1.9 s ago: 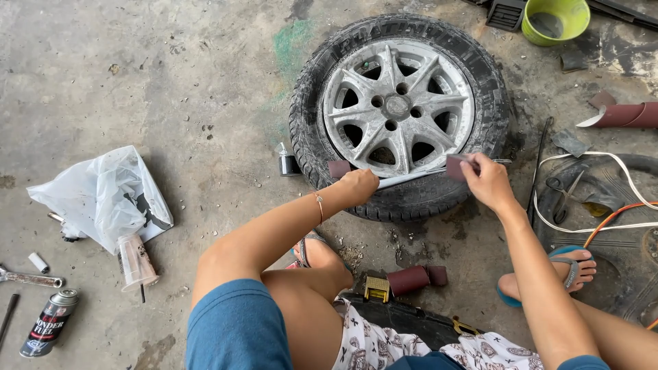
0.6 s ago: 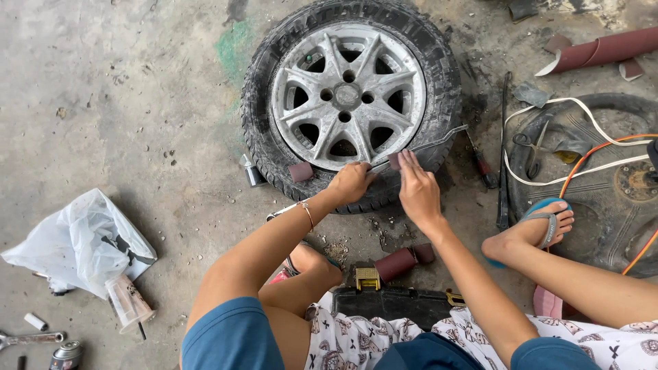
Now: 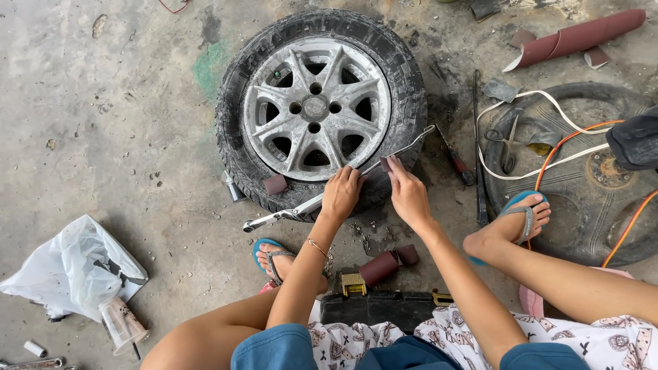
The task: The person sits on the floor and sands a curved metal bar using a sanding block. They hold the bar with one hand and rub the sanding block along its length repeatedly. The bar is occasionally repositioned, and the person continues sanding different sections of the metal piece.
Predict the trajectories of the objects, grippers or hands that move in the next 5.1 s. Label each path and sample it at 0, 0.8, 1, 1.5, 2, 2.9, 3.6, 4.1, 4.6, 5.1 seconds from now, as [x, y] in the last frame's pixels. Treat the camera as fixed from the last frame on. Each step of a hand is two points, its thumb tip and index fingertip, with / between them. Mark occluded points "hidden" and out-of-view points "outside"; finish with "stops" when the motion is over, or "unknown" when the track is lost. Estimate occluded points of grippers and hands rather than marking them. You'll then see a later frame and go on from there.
curved metal wiper arm: [344, 182] [353, 176] stops
maroon sandpaper piece with grey back: [389, 163] [415, 167] [417, 164] [435, 122] [398, 140] [400, 137] [402, 143] [400, 135] [412, 127] [411, 127]
left hand: [366, 178]/[357, 177] [376, 161]/[369, 167] [374, 157]/[369, 166] [375, 161]/[365, 164] [381, 160]/[370, 170] [378, 156]/[369, 171] stops
right hand: [390, 174]/[386, 159] [424, 167]/[423, 161] [425, 161]/[426, 158] [437, 132]/[442, 120] [399, 154]/[400, 133] [406, 159]/[400, 132] [410, 164]/[400, 138] [408, 157]/[402, 129] [419, 147]/[415, 120] [421, 147]/[415, 119]

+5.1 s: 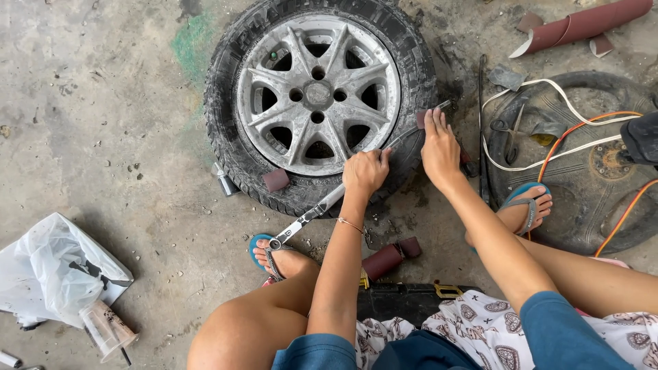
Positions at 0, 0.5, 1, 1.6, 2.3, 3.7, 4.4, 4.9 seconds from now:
maroon sandpaper piece with grey back: [425, 119] [421, 125] [420, 123] [413, 126] [418, 125] [404, 153] [407, 150] [424, 123]
right hand: [434, 141]/[429, 112] [429, 148]/[423, 121] [429, 145]/[425, 118] [419, 152]/[419, 121] [426, 148]/[421, 120] [406, 166]/[405, 166] [401, 160]/[409, 160] [420, 137]/[410, 122]

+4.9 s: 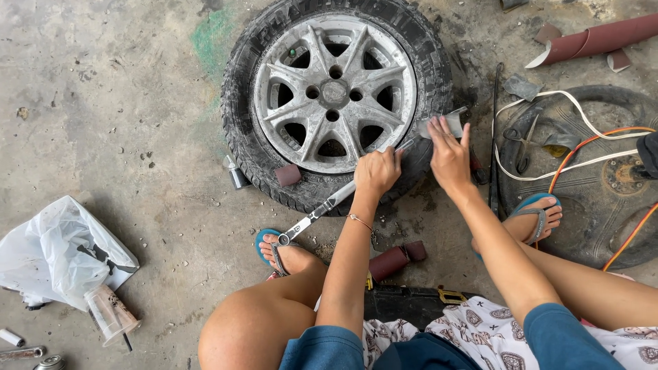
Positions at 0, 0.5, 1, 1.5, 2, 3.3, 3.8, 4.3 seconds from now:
right hand: [435, 140]/[426, 125] [439, 145]/[433, 125] [439, 147]/[434, 126] [440, 146]/[435, 124] [439, 147]/[433, 126] [439, 145]/[434, 124] [444, 136]/[440, 118] [436, 148]/[428, 130]

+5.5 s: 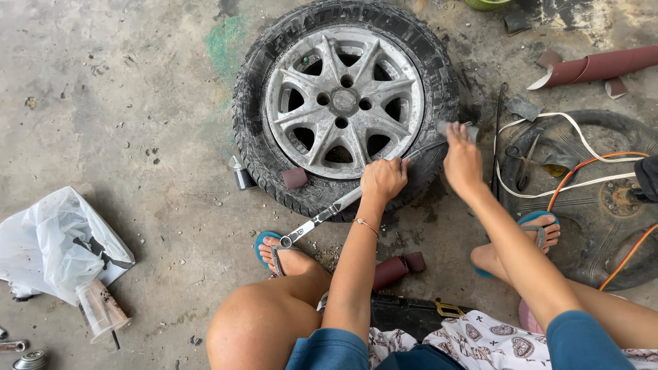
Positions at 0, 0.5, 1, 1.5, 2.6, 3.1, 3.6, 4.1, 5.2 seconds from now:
maroon sandpaper piece with grey back: [456, 131] [454, 131] [462, 126] [445, 142] [445, 141] [437, 155] [435, 158] [447, 149] [445, 126]
right hand: [454, 150]/[447, 128] [450, 153]/[444, 130] [455, 144]/[446, 123] [442, 164]/[434, 140] [447, 162]/[438, 140] [441, 179]/[425, 155] [433, 174]/[423, 155] [441, 163]/[434, 144] [455, 137]/[443, 131]

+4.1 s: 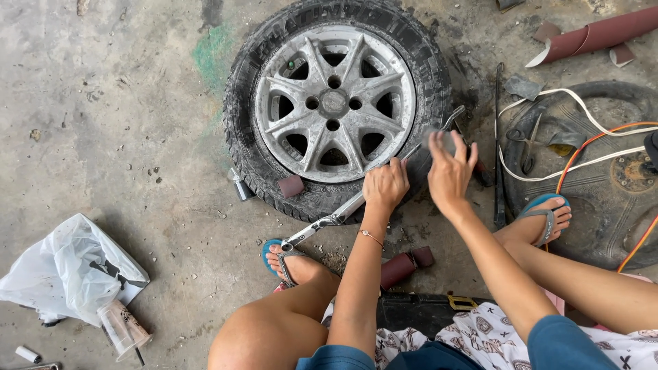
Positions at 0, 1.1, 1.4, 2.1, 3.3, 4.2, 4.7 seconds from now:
maroon sandpaper piece with grey back: [442, 142] [441, 117] [441, 117] [435, 117] [441, 134] [438, 143] [441, 134]
right hand: [437, 157]/[428, 138] [452, 127]/[439, 121] [455, 126]/[441, 120] [446, 120]/[444, 121] [433, 153]/[424, 130] [431, 166]/[419, 134] [443, 158]/[435, 127]

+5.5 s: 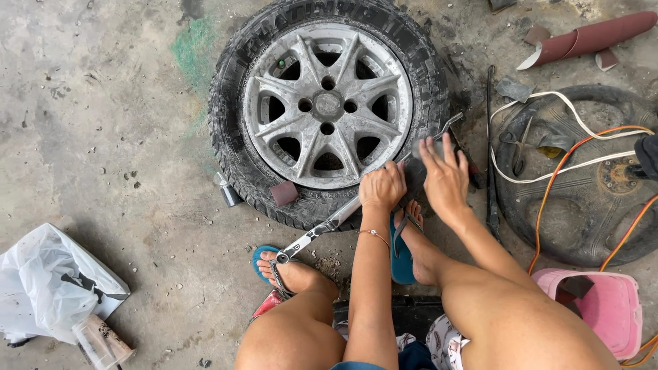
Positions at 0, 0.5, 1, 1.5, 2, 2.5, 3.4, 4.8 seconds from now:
maroon sandpaper piece with grey back: [433, 148] [431, 144] [446, 137] [426, 154] [435, 140] [439, 141] [449, 152] [430, 154]
right hand: [435, 176]/[422, 143] [431, 174]/[414, 140] [448, 162]/[437, 131] [426, 171]/[411, 149] [435, 165]/[421, 137] [437, 163]/[423, 139] [465, 150]/[460, 143] [419, 160]/[414, 151]

